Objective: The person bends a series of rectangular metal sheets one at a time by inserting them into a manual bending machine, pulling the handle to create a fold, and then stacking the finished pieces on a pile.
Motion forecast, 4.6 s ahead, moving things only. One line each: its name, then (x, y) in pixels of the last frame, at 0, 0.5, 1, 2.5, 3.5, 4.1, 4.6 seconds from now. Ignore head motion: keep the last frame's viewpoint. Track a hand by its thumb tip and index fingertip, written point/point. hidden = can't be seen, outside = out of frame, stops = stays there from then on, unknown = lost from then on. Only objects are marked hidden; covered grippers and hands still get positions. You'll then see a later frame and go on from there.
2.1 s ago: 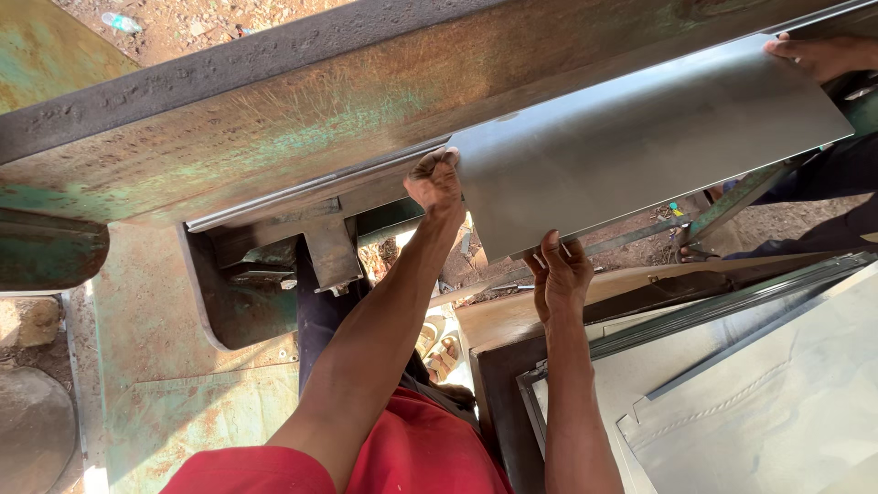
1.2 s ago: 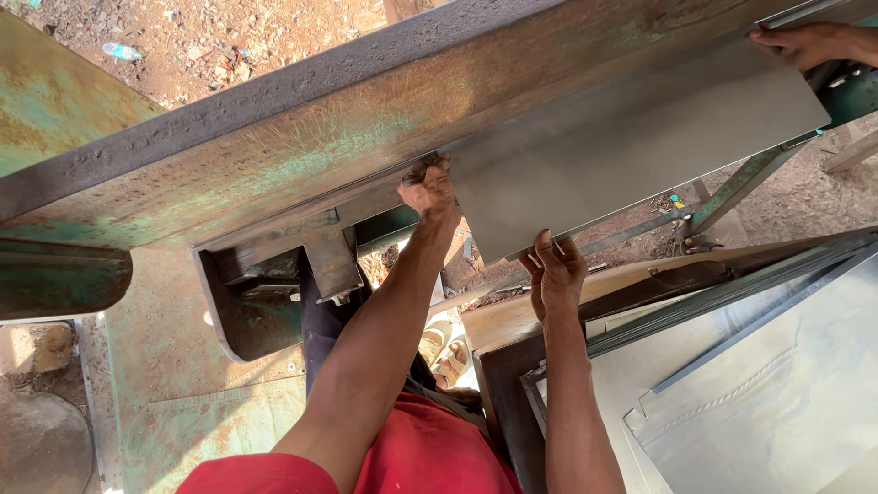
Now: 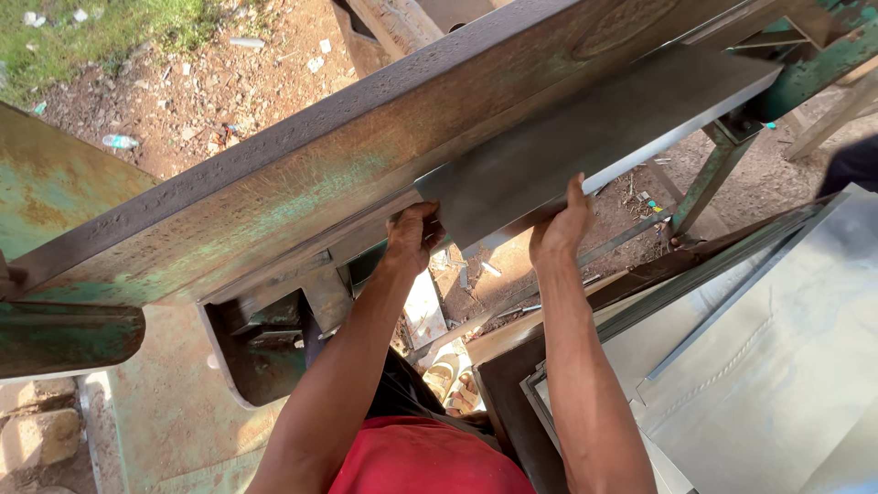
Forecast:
rectangular metal sheet: (597, 144) (830, 257) outside hidden hidden hidden hidden
rectangular metal sheet: (768, 357) (768, 357) (768, 357) (617, 175) (617, 164) (628, 134) (632, 121)
left hand: (436, 202)/(437, 207) (534, 295)/(527, 309) (564, 346)/(563, 344) (463, 194)/(461, 193) (452, 184)/(446, 180) (476, 218)/(457, 186) (494, 187)/(495, 177)
right hand: (579, 177)/(571, 170) (760, 275)/(768, 283) outside (529, 262)/(530, 258) (523, 250)/(523, 245) (538, 170)/(532, 176) (569, 204)/(544, 207)

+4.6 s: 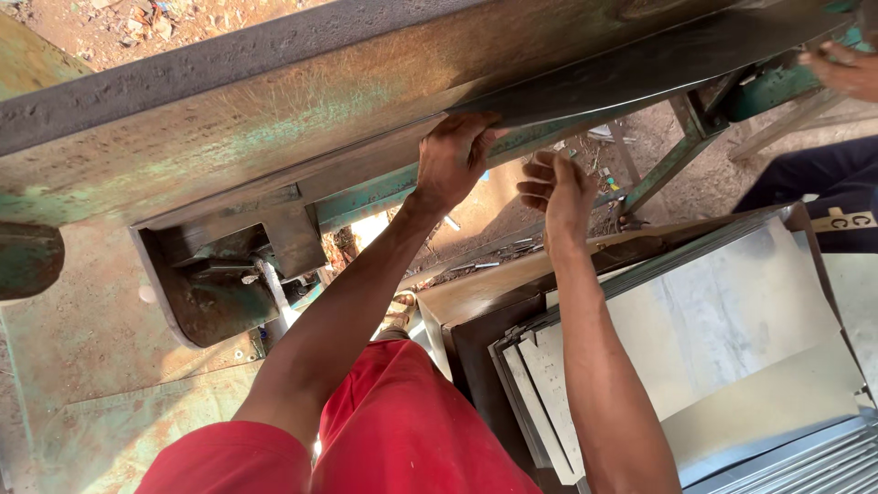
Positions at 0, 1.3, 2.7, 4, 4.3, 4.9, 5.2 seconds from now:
rectangular metal sheet: (645, 71) (583, 134) (601, 131) (854, 308) outside hidden hidden
rectangular metal sheet: (693, 329) (693, 329) (693, 329) (693, 329) (774, 353) (760, 347) (719, 246)
left hand: (491, 126)/(493, 116) (433, 135)/(427, 134) (442, 159)/(446, 163) (562, 289)/(553, 283) (629, 333)/(634, 289) (633, 326)/(639, 305) (550, 220)/(563, 232)
right hand: (562, 156)/(536, 158) (514, 217)/(512, 213) (518, 213)/(516, 217) (782, 310)/(789, 306) outside outside (634, 322)/(636, 311)

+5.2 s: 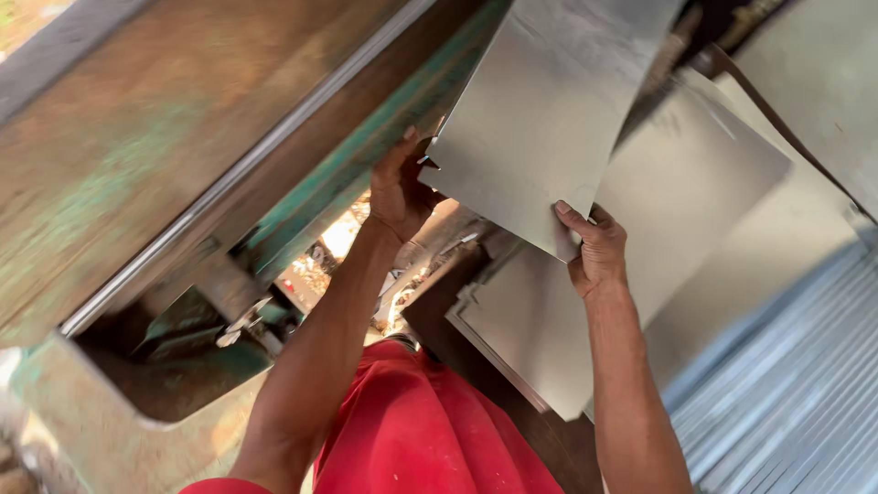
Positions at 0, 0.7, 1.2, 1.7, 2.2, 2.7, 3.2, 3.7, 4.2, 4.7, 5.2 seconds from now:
rectangular metal sheet: (556, 89) (476, 40) (472, 30) (471, 36) outside outside (411, 8) (449, 50) (458, 45) (454, 47) (462, 48)
left hand: (413, 135)/(440, 144) (322, 114)/(317, 116) (322, 112)/(310, 109) (324, 112)/(315, 106) (325, 135)/(272, 94) (309, 93)/(310, 98) (322, 82)/(320, 110) (325, 120)/(328, 126) (320, 119)/(317, 121) (317, 120)/(311, 119) (316, 122)/(309, 116)
right hand: (555, 208)/(565, 198) (410, 167)/(419, 159) (407, 163)/(415, 153) (410, 160)/(417, 164) (333, 52)/(336, 69) (438, 108)/(405, 132) (420, 127)/(395, 134) (431, 169)/(428, 167) (421, 161)/(422, 161) stops

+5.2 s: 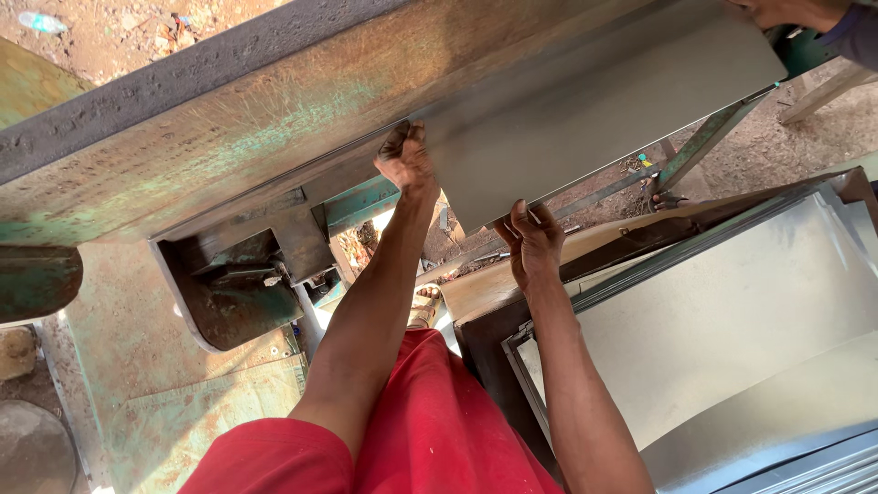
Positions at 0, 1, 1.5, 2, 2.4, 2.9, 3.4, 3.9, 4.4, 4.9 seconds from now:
rectangular metal sheet: (597, 107) (615, 71) (696, 147) outside outside hidden hidden hidden hidden hidden
rectangular metal sheet: (707, 318) (707, 318) (707, 318) (707, 318) (755, 243) (729, 189) (594, 116) stops
left hand: (416, 126)/(412, 119) (411, 342)/(422, 329) (423, 357)/(439, 338) (653, 259)/(642, 237) (651, 265)/(643, 239) (623, 184)/(630, 196) (428, 147)/(422, 146) (411, 138)/(408, 132) (411, 140)/(407, 130) (405, 157)/(410, 152)
right hand: (517, 203)/(514, 203) (578, 107)/(564, 114) (631, 201)/(638, 193) outside outside (708, 309)/(705, 297) (514, 216)/(525, 218) (501, 205)/(510, 209) (501, 204)/(508, 209) (507, 197)/(513, 210)

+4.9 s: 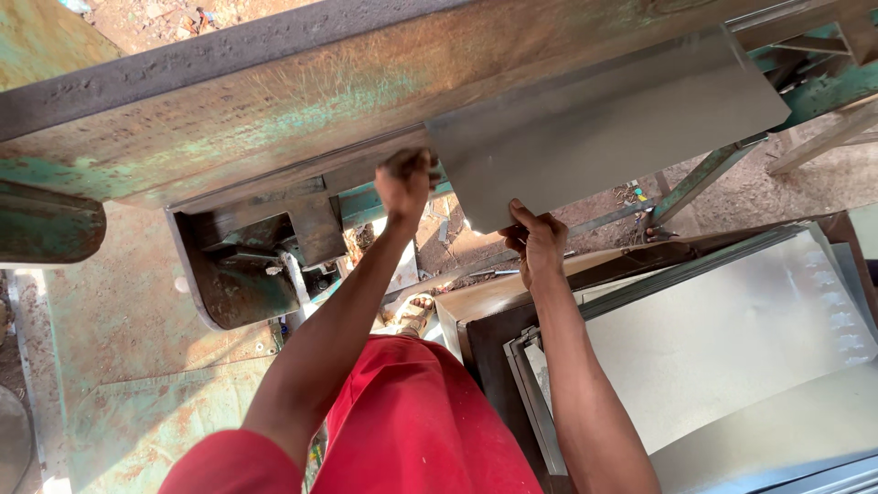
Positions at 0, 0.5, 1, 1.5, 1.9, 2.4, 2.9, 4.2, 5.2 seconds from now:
rectangular metal sheet: (604, 130) (624, 108) (613, 83) (625, 126) (584, 142) (597, 141) (598, 141) (635, 123) (747, 142)
left hand: (423, 154)/(428, 151) (474, 145)/(458, 115) (454, 96)/(440, 113) (472, 138)/(468, 144) (435, 140)/(433, 144) (432, 139)/(431, 141) (430, 139)/(428, 138) (441, 178)/(440, 183) (459, 203)/(458, 209)
right hand: (516, 200)/(519, 212) (554, 107)/(531, 136) (556, 170)/(548, 169) (553, 194)/(531, 187) (530, 217)/(528, 219) (536, 215)/(534, 220) (535, 212)/(534, 217) (539, 194)/(535, 200) (654, 179)/(634, 166)

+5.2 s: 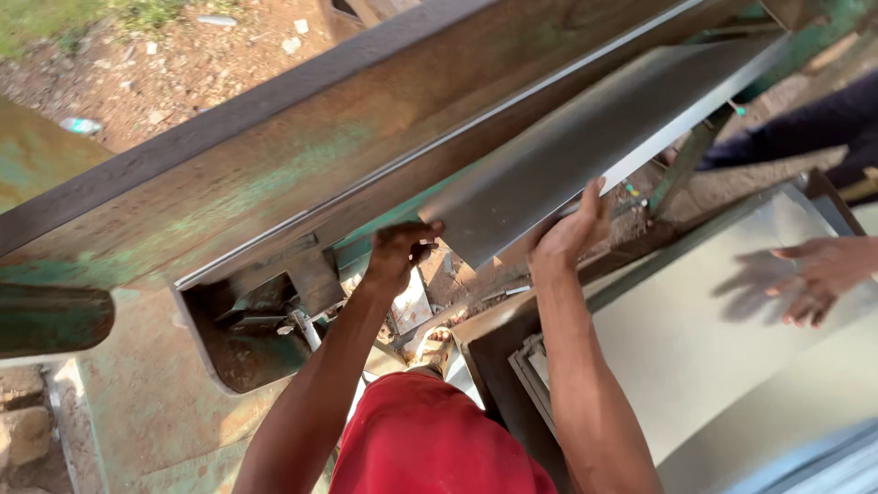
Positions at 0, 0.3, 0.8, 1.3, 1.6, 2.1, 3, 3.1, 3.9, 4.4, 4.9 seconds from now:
rectangular metal sheet: (604, 144) outside outside outside hidden hidden hidden hidden hidden hidden hidden
rectangular metal sheet: (700, 322) (700, 322) (700, 322) (700, 322) (720, 234) (631, 150) (601, 134) (601, 134) (587, 128) (615, 81) (568, 60)
left hand: (435, 231)/(435, 237) (594, 361)/(575, 381) (556, 378)/(543, 372) (763, 427)/(772, 403) (591, 270)/(578, 262) (477, 196)/(469, 196) (427, 162)/(424, 166) (427, 163)/(423, 168) (429, 214)/(423, 202) (464, 166)/(459, 146) (441, 122)/(422, 151)
right hand: (602, 179)/(585, 169) (859, 394)/(854, 407) outside outside (776, 407)/(802, 404) (570, 257)/(581, 266) (504, 223)/(506, 223) (505, 223)/(507, 221) (504, 215)/(508, 231) (540, 138)/(505, 163) (556, 188)/(524, 206)

